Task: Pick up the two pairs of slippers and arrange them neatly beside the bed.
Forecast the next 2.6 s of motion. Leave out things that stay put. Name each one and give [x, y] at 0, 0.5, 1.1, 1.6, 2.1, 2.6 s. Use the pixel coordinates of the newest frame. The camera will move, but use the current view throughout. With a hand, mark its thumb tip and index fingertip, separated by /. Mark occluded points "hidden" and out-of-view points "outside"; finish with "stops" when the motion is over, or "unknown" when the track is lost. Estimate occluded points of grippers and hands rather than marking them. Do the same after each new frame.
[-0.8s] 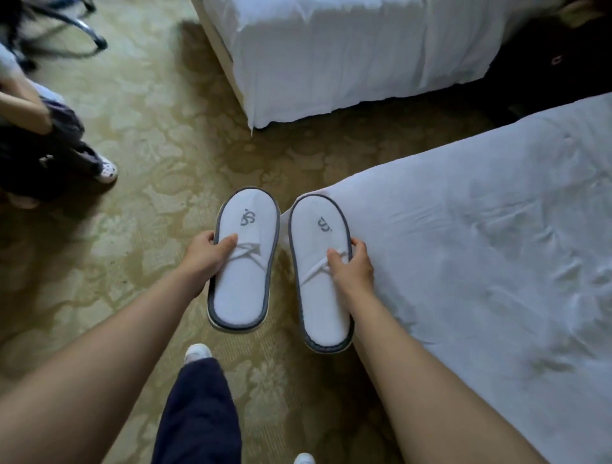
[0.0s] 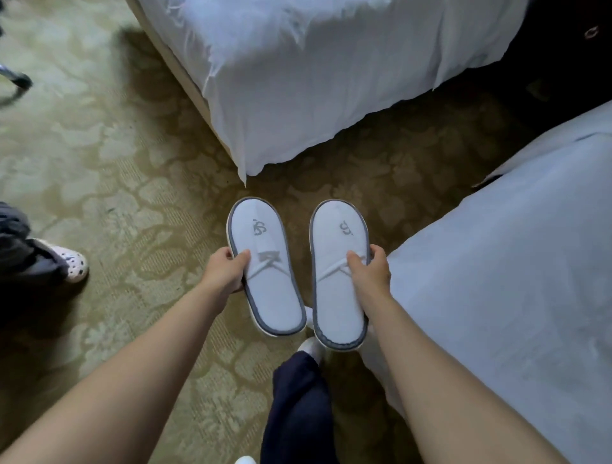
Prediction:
white slipper pair with gray trim: [266, 267] [282, 199] [292, 230] [304, 246] [311, 261] [310, 269]
white slipper pair with gray trim: [338, 275] [331, 206] [337, 223] [335, 234] [329, 245] [331, 254]
left hand: [247, 247]/[246, 254] [267, 185]/[267, 189] [280, 225]/[277, 225] [295, 246]/[293, 244] [299, 260]/[299, 257] [297, 271]/[296, 271]
right hand: [350, 246]/[365, 242] [341, 183]/[349, 188] [344, 205]/[352, 204] [339, 221]/[344, 216] [332, 234]/[335, 228] [336, 244]/[338, 239]

